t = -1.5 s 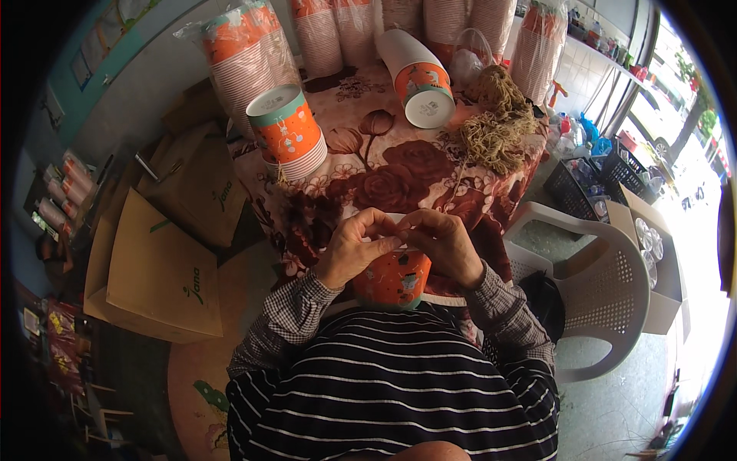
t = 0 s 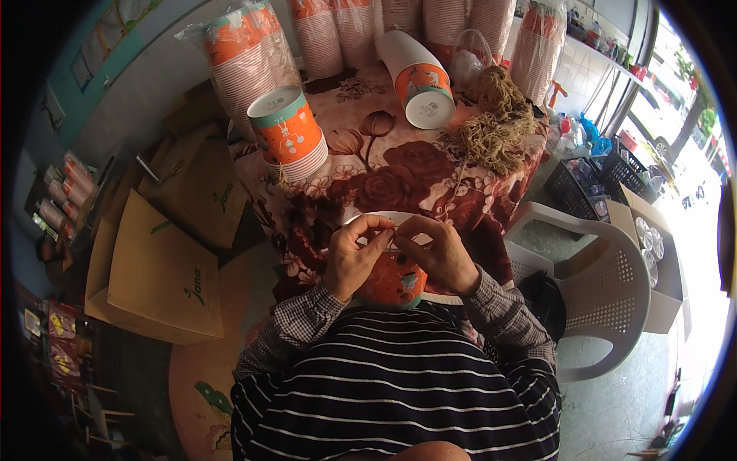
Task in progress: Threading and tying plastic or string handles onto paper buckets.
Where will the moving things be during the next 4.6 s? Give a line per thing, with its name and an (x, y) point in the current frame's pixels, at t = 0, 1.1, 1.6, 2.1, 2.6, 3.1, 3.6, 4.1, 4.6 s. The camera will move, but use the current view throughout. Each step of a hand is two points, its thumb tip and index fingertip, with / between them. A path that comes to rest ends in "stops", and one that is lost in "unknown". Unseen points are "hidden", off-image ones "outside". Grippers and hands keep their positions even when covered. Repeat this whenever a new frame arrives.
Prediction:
right hand: (400, 241)/(400, 235) (400, 241)/(402, 235) (402, 236)/(402, 218) (407, 233)/(404, 226) (411, 223)/(409, 221) (416, 232)/(412, 229) (416, 235)/(413, 231) (423, 225)/(421, 226) (426, 222)/(422, 223)

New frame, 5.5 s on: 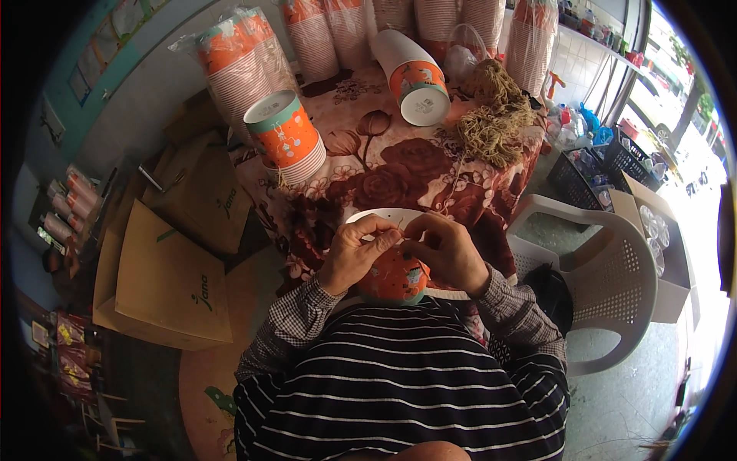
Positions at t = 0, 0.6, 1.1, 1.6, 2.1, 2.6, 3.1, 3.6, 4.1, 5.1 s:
orange paper bucket: (393, 265) (397, 265) (402, 264) (401, 264) (401, 262) (404, 262) (401, 263) (400, 263) (402, 261) (401, 253)
piece of jute twine: (402, 240) (405, 237) (413, 232) (413, 230) (415, 226) (428, 239) (401, 236) (403, 237) (402, 240) (404, 225)
left hand: (398, 235)/(399, 234) (406, 240)/(403, 234) (414, 242)/(411, 236) (406, 230)/(410, 222) (407, 233)/(406, 229) (404, 239)/(402, 237) (395, 238)/(395, 234) (397, 246)/(397, 238) (397, 247)/(392, 238) (377, 234)/(373, 226)
right hand: (409, 243)/(411, 237) (410, 238)/(412, 237) (419, 229)/(418, 233) (421, 221)/(419, 222) (427, 216)/(423, 220) (442, 212)/(439, 197) (408, 240)/(408, 235) (418, 234)/(417, 226) (413, 236)/(413, 230) (432, 219)/(432, 214)

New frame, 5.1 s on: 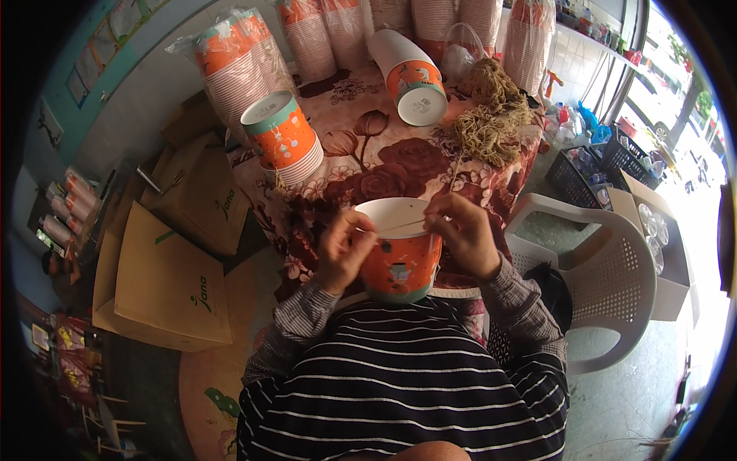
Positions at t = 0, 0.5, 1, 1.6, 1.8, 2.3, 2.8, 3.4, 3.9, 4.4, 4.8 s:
orange paper bucket: (398, 254) (364, 258) (389, 273) (383, 263) (380, 263) (374, 259) (380, 258) (383, 250) stops
piece of jute twine: (401, 226) (417, 231) (403, 231) (402, 234) (397, 239) (382, 240) (396, 228) (415, 248) (399, 224) stops
left hand: (374, 235)/(370, 227) (334, 206)/(341, 198) (402, 260)/(402, 222) (383, 240)/(391, 232) (381, 238)/(390, 231) (388, 264)/(387, 246) (381, 259)/(381, 260) (381, 260)/(378, 257) stops
right hand: (429, 219)/(429, 215) (421, 225)/(415, 226) (406, 247)/(403, 237) (422, 229)/(415, 222) (417, 239)/(408, 230) (397, 264)/(384, 256) (428, 221)/(416, 187) (447, 198)/(437, 201) (396, 267)/(393, 247) (409, 257)/(408, 255) (392, 268)/(391, 255)

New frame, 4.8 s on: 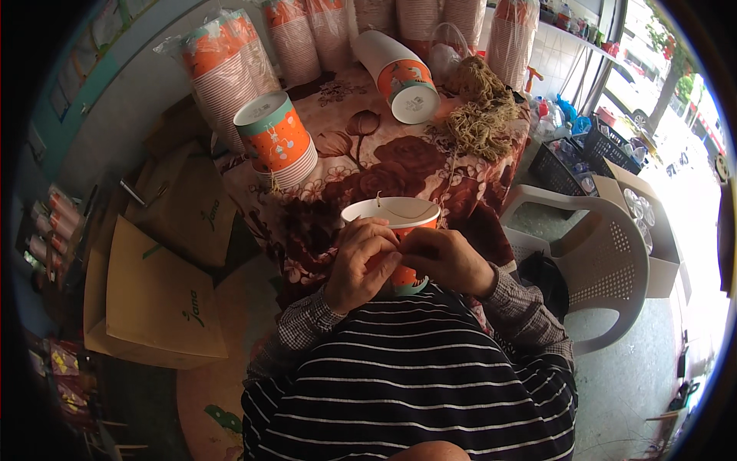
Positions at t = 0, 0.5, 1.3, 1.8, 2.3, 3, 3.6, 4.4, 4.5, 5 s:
orange paper bucket: (395, 243) (396, 244) (395, 243) (391, 246) (386, 255) (387, 256) (388, 257) (396, 258) stops
piece of jute twine: (412, 218) (411, 217) (411, 216) (404, 220) (403, 218) (401, 219) (404, 220) (410, 235) (413, 238) (407, 230)
left hand: (402, 257)/(395, 253) (399, 248)/(393, 254) (398, 251)/(394, 246) (386, 242)/(386, 222) (378, 241)/(381, 226) (383, 244)/(391, 226) (390, 241)/(397, 231) (403, 234)/(414, 223) (405, 236)/(416, 227) (400, 236)/(397, 223)
right hand: (407, 263)/(404, 250) (408, 256)/(407, 251) (410, 251)/(410, 242) (430, 222)/(430, 213) (409, 256)/(412, 246) (409, 254)/(413, 247) (413, 257)/(411, 244) (413, 247)/(413, 234) (413, 247)/(411, 234) (411, 237)/(417, 225)

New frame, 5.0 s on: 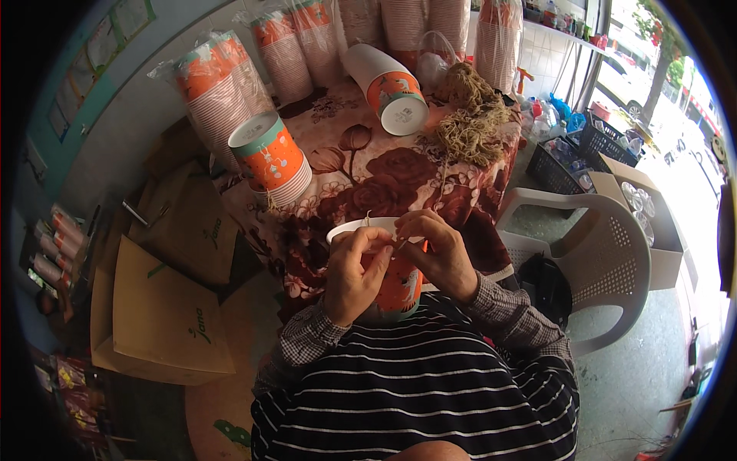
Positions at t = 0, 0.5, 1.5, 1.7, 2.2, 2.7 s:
right hand: (401, 248)/(405, 236) (402, 249)/(402, 234) (404, 248)/(403, 237) (403, 247)/(402, 237) (407, 239)/(400, 233) (407, 235)/(401, 230)

